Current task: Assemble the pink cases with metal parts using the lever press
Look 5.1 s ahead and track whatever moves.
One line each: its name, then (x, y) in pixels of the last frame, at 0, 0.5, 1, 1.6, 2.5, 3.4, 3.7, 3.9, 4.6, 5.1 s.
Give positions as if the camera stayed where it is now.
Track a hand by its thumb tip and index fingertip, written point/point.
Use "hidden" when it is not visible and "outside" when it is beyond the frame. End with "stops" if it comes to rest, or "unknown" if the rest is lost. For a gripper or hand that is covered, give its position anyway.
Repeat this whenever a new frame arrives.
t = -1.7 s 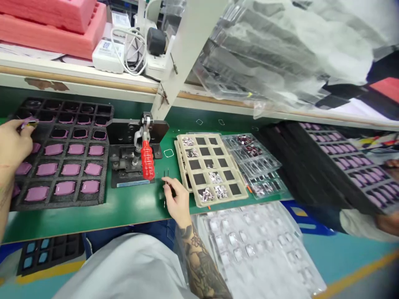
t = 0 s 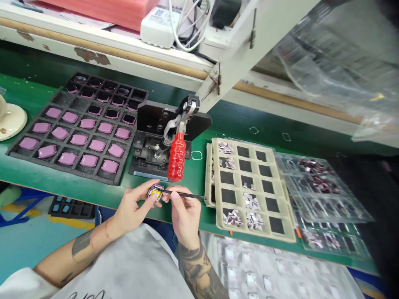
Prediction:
black tweezers: (184, 194) (193, 203) (208, 190) (180, 185) stops
pink watch case: (156, 193) (156, 188) (153, 189) (153, 191) (162, 209) (162, 200) (161, 200) (158, 201) (175, 216) (183, 218)
small metal part: hidden hidden hidden hidden (210, 189) (174, 199) (173, 201) hidden hidden hidden
left hand: (157, 196)/(160, 181) (156, 188)/(159, 176) (155, 191)/(155, 179) (153, 194)/(153, 179) (164, 205)/(170, 208) (165, 203)/(163, 204) (165, 203)/(164, 203) (167, 204)/(163, 207) (180, 222)/(174, 216) (189, 230)/(182, 209)
right hand: (171, 194)/(167, 191) (179, 199)/(177, 194) (204, 184)/(201, 174) (233, 166)/(226, 164) (220, 189)/(216, 189) (178, 197)/(177, 199) (178, 201)/(173, 203) (172, 201)/(168, 202) (179, 241)/(195, 223) (250, 262)/(257, 256)

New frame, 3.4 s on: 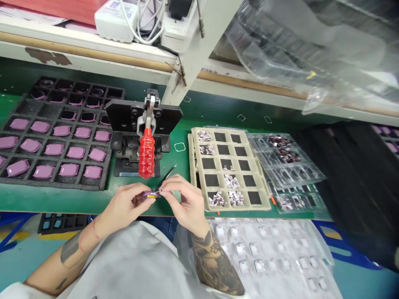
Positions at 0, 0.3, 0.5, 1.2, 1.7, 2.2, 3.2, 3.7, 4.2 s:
red press lever handle: (147, 154) (147, 154) (147, 154) (147, 154) (147, 154) (147, 154) (147, 154) (147, 154) (158, 160)
pink watch case: (150, 195) (149, 196) (146, 197) (166, 210) (173, 209) (152, 200) (141, 187) (135, 184) (139, 190)
pink back cover: hidden hidden hidden hidden hidden (260, 242) (141, 186) (135, 183) (140, 189)
left hand: (153, 198)/(151, 199) (153, 198)/(152, 198) (155, 199)/(152, 202) (169, 213)/(163, 209) (178, 219)/(171, 200) (156, 201)/(150, 187) (137, 187)/(142, 180) (132, 179)/(137, 175) (144, 195)/(138, 184)
right hand: (163, 190)/(162, 192) (163, 193)/(159, 196) (158, 194)/(154, 196) (170, 231)/(183, 211) (238, 234)/(243, 228) (263, 243)/(258, 233) (146, 185)/(143, 182) (142, 184)/(141, 182) (145, 159)/(122, 131)

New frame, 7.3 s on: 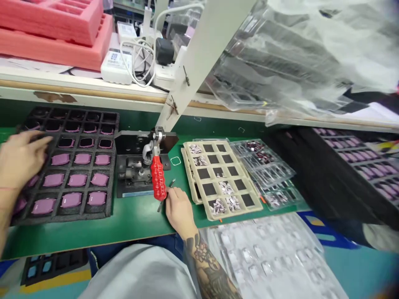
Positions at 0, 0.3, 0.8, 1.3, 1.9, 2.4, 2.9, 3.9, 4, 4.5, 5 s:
black tweezers: (166, 195) (175, 201) (193, 208) (185, 217) (176, 213) (184, 205) (207, 184) (167, 189) stops
pink watch case: (66, 142) (72, 141) (70, 144) (153, 209) (147, 206) (146, 203) (142, 202) (152, 207) (151, 208) (153, 214) (155, 229)
right hand: (170, 194)/(164, 192) (177, 200)/(170, 194) (179, 203)/(178, 199) (167, 211)/(165, 209) (160, 207)/(158, 204) (171, 205)/(171, 200) (197, 184)/(194, 179) (202, 159)/(198, 158) (206, 159)/(201, 158) (163, 207)/(159, 206) (164, 218)/(159, 218)

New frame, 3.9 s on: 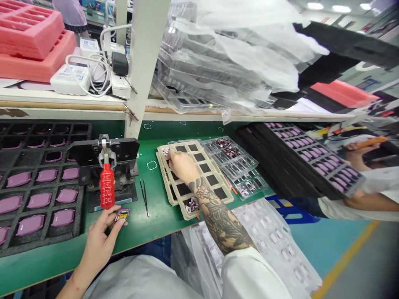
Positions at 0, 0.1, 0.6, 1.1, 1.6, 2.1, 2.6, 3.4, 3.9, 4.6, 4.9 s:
pink watch case: (122, 216) (121, 216) (121, 223) (122, 237) (132, 256) (126, 225) (121, 224) (113, 221) (113, 218) (116, 218) (115, 215)
pink back cover: hidden hidden hidden hidden hidden hidden hidden (130, 231) (118, 215) (121, 215) (119, 211)
left hand: (122, 220)/(120, 210) (121, 219)/(120, 213) (128, 222)/(130, 221) (129, 234)/(131, 238) (137, 244)/(136, 251) (130, 225)/(120, 206) unknown
right hand: (173, 160)/(170, 159) (176, 160)/(172, 159) (132, 213)/(127, 213) (133, 225)/(128, 226) (136, 252)/(133, 242) (180, 267)/(183, 253) (234, 243)/(234, 235) (134, 234)/(131, 229) (125, 217)/(120, 208) (128, 216)/(124, 211) (132, 210)/(133, 195)

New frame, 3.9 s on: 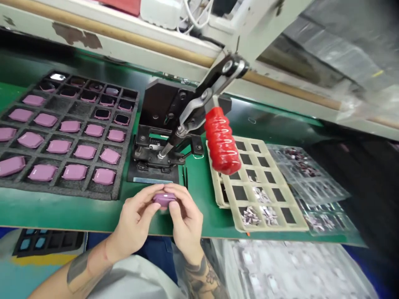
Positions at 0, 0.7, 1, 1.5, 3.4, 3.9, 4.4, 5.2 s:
red press lever handle: (222, 141) (222, 141) (222, 141) hidden (319, 16) (297, 165) (209, 163) (209, 163)
black tweezers: (185, 178) (185, 178) (185, 178) (185, 178) (185, 178) (185, 178) (185, 178) (216, 197)
pink watch case: hidden hidden hidden (155, 163) (125, 176) (52, 103) (57, 101) (58, 99)
pink watch case: (164, 199) (167, 200) (159, 195) (168, 208) (150, 159) hidden hidden hidden
pink watch case: (103, 114) (103, 114) (103, 114) (103, 114) (103, 114) (103, 114) (103, 114) (94, 103)
pink back cover: (164, 197) (166, 198) (161, 193) (168, 205) hidden hidden hidden hidden
left hand: (160, 202)/(164, 187) (162, 204)/(167, 189) (166, 203)/(162, 184) (169, 215)/(173, 199) (124, 174)/(128, 171) (56, 103)/(54, 100) (70, 107)/(74, 107) (97, 110)/(94, 106)
right hand: (171, 202)/(166, 191) (175, 203)/(171, 195) (208, 199)/(225, 178) unknown

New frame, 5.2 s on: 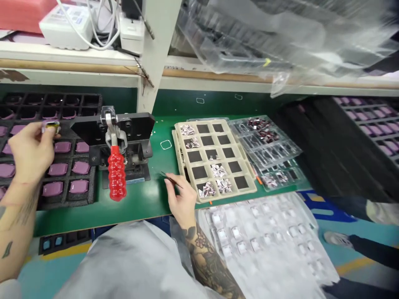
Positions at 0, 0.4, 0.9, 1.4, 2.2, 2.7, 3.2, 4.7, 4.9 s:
black tweezers: (173, 181) (168, 194) (151, 194) (151, 198) (165, 166) (157, 179) stops
pink watch case: (51, 126) (121, 192) (124, 195) (116, 192) (129, 191) (129, 192) (130, 193) (133, 198) (140, 204)
left hand: (56, 132)/(55, 127) (124, 193)/(122, 180) (127, 197)/(128, 182) (120, 192)/(119, 177) (125, 193)/(122, 179) (129, 196)/(124, 187) (131, 198)/(128, 190) (132, 200)/(139, 190) (142, 203)/(142, 198)
right hand: (167, 182)/(164, 176) (154, 192)/(150, 189) (142, 193)/(136, 190) (148, 197)/(144, 192) (166, 175)/(161, 167) (218, 158)/(212, 159) (218, 147)/(223, 157) (134, 198)/(142, 200) (148, 205)/(151, 209)

